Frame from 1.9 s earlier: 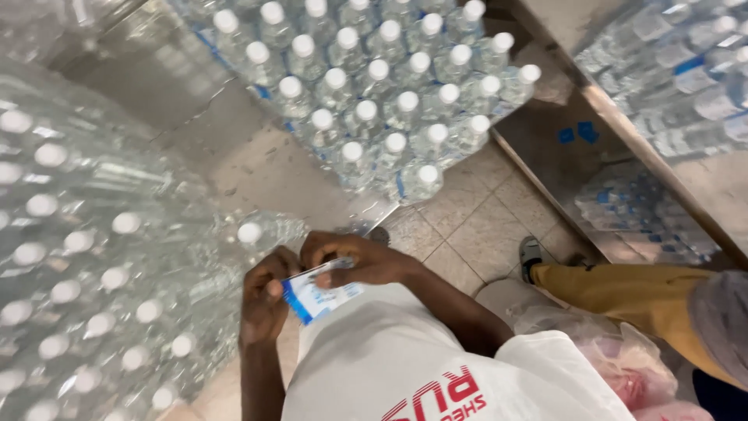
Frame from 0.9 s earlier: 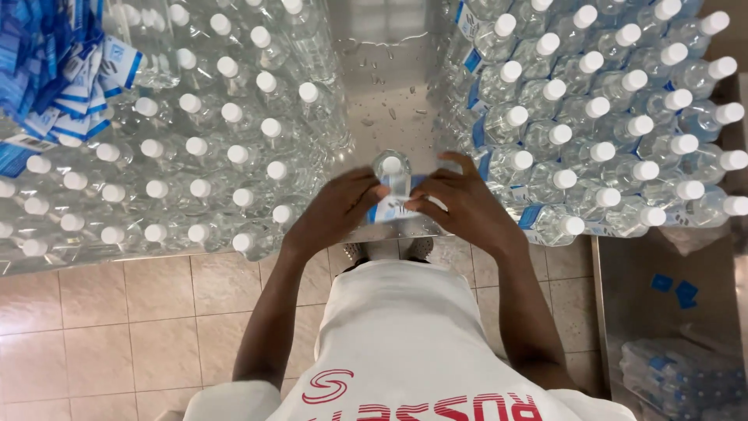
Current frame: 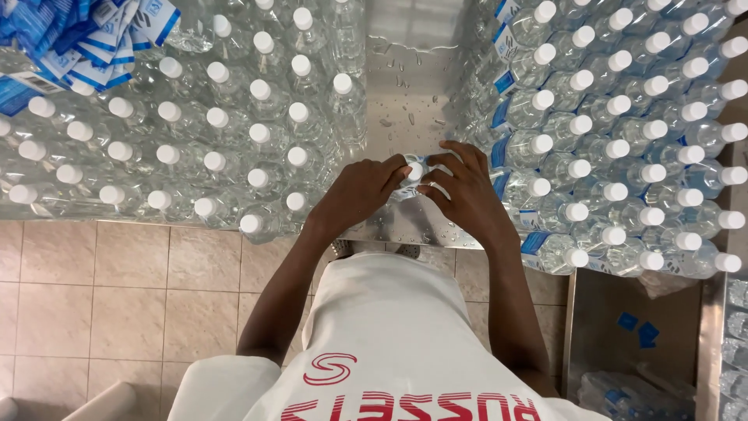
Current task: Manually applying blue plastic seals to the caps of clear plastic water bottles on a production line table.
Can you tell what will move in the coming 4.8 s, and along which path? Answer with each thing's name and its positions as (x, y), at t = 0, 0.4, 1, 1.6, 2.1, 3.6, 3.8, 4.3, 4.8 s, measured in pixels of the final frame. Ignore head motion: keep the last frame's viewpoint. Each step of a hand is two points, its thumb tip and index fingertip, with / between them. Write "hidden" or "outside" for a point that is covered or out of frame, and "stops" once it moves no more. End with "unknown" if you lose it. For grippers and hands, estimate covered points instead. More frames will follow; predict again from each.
left hand: (405, 169)/(398, 180) (404, 159)/(409, 142) (400, 161)/(409, 143) (401, 166)/(407, 147) (400, 172)/(403, 141) (391, 171)/(393, 147) (391, 174)/(392, 150) stops
right hand: (419, 190)/(424, 183) (423, 179)/(425, 174) (427, 181)/(415, 153) (434, 180)/(423, 152) (431, 179)/(422, 153) (414, 187)/(425, 151) (412, 188)/(421, 152) (408, 191)/(425, 153) (412, 191)/(435, 154)

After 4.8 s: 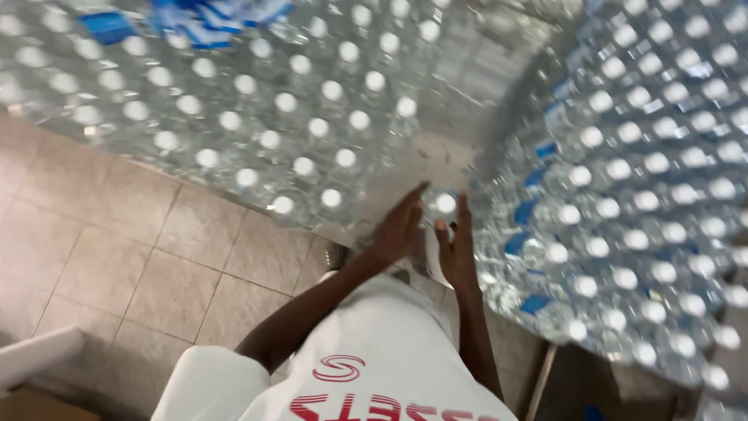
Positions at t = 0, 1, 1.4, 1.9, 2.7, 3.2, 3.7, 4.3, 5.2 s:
left hand: (418, 204)/(426, 181) (419, 204)/(428, 182) (421, 200)/(430, 184) (425, 199)/(430, 181) (425, 197)/(436, 180) (433, 193)/(447, 186) (435, 192)/(446, 185) (436, 190)/(447, 188) (445, 229)/(430, 187)
right hand: (438, 223)/(467, 197) (455, 218)/(460, 191) (465, 209)/(462, 188) (466, 199)/(451, 188) (467, 196)/(453, 190) (469, 199)/(463, 189) (474, 201)/(462, 191) (467, 205)/(455, 196) (465, 216)/(464, 195)

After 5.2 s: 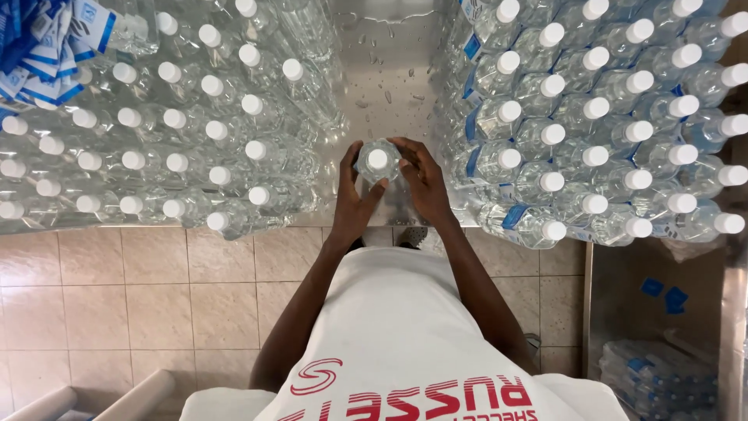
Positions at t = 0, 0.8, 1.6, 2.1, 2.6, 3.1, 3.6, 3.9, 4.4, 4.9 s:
left hand: (385, 181)/(355, 143) (393, 179)/(374, 140) (394, 182)/(378, 138) (390, 185)/(375, 138) (358, 178)/(350, 151) (354, 173)/(353, 168) (343, 175)/(340, 169) (354, 173)/(351, 159) (352, 167)/(358, 167) (347, 167)/(349, 154)
right hand: (401, 159)/(393, 138) (408, 161)/(399, 142) (407, 165)/(400, 166) (405, 164)/(399, 166) (395, 187)/(401, 146) (368, 190)/(388, 150) stops

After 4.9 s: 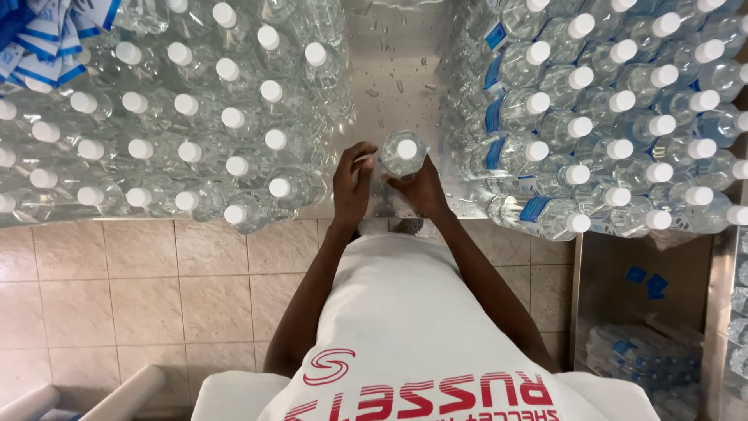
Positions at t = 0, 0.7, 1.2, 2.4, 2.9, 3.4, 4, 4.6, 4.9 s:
clear water bottle with white cap: (403, 156) (408, 157) (434, 187) (516, 204) (518, 198) (511, 199) stops
blue and white label sleeve: hidden hidden hidden (489, 203) (499, 191) (499, 198) stops
clear water bottle with white cap: (327, 83) (327, 83) (327, 83) (327, 83) (327, 83) (327, 83) (346, 104) (366, 138) (369, 135)
left hand: (368, 160)/(370, 146) (381, 171)/(380, 146) (426, 206)/(421, 166) (498, 214)/(485, 185) (501, 223)/(483, 185) (400, 237)/(408, 219) (29, 17)/outside outside outside
right hand: (384, 181)/(408, 141) (439, 157)/(435, 140) (561, 194)/(564, 179) (536, 251)/(549, 243) (512, 261)/(516, 249) (382, 199)/(386, 165) (321, 131)/(349, 94) (347, 159)/(365, 133) (348, 160)/(368, 129)

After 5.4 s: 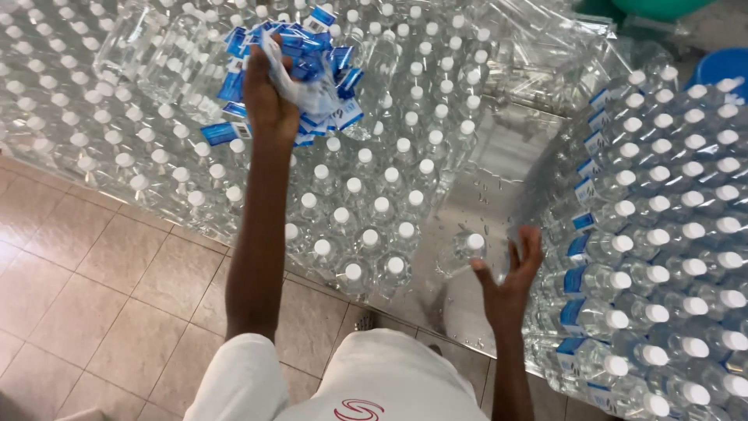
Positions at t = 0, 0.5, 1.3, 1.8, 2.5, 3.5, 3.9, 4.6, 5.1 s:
blue and white label sleeve: (292, 80) (262, 152) (310, 166) (461, 238) hidden (493, 267) (477, 278) (472, 273) (477, 289)
left hand: (254, 50)/(274, 39) (230, 132)/(240, 122) (317, 167)/(297, 153) (446, 227)/(450, 229) (522, 248)/(494, 285) (494, 271)/(487, 248) (489, 270)/(473, 259) (488, 271)/(474, 265) (481, 276)/(470, 263)
right hand: (468, 259)/(527, 225) (318, 135)/(323, 116) (353, 211)/(363, 158) (494, 224)/(484, 226) (516, 266)/(512, 285) (497, 275)/(514, 265) (487, 281)/(496, 281) (484, 286)/(494, 279) (489, 286)/(490, 278)

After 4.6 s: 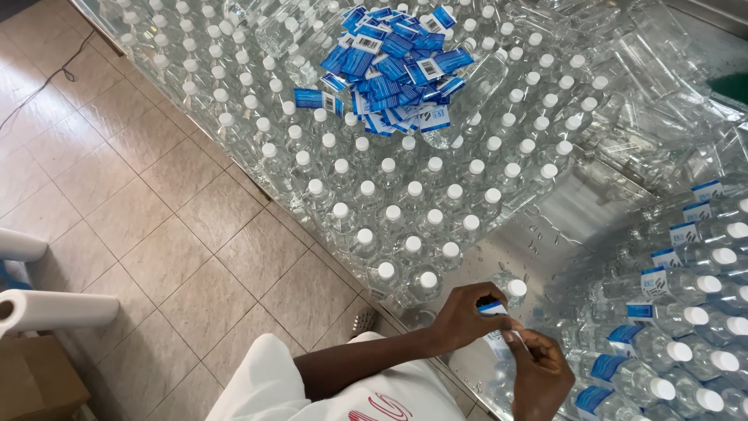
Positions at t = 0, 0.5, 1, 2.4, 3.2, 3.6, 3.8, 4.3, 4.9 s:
clear water bottle with white cap: (504, 291) (504, 291) (504, 291) (504, 291) (504, 291) (504, 291) (504, 291) (502, 295) (494, 320)
blue and white label sleeve: (499, 318) (497, 335) (492, 328) (501, 346) (490, 362) (479, 356) (481, 373) (483, 336) (504, 317)
left hand: (517, 323)/(504, 310) (509, 325)/(501, 307) (510, 324)/(499, 311) (495, 330)/(489, 334) (490, 342)/(490, 357) (484, 330)/(477, 341) (487, 341)/(479, 363) (470, 319)/(488, 325) (484, 318)/(510, 301)
right hand: (506, 335)/(519, 332) (511, 337)/(514, 329) (502, 333)/(516, 325) (542, 343)/(521, 340) (532, 351)/(519, 339) (497, 339)/(490, 338) (506, 339)/(504, 339) (493, 316)/(533, 293) (463, 319)/(494, 302)

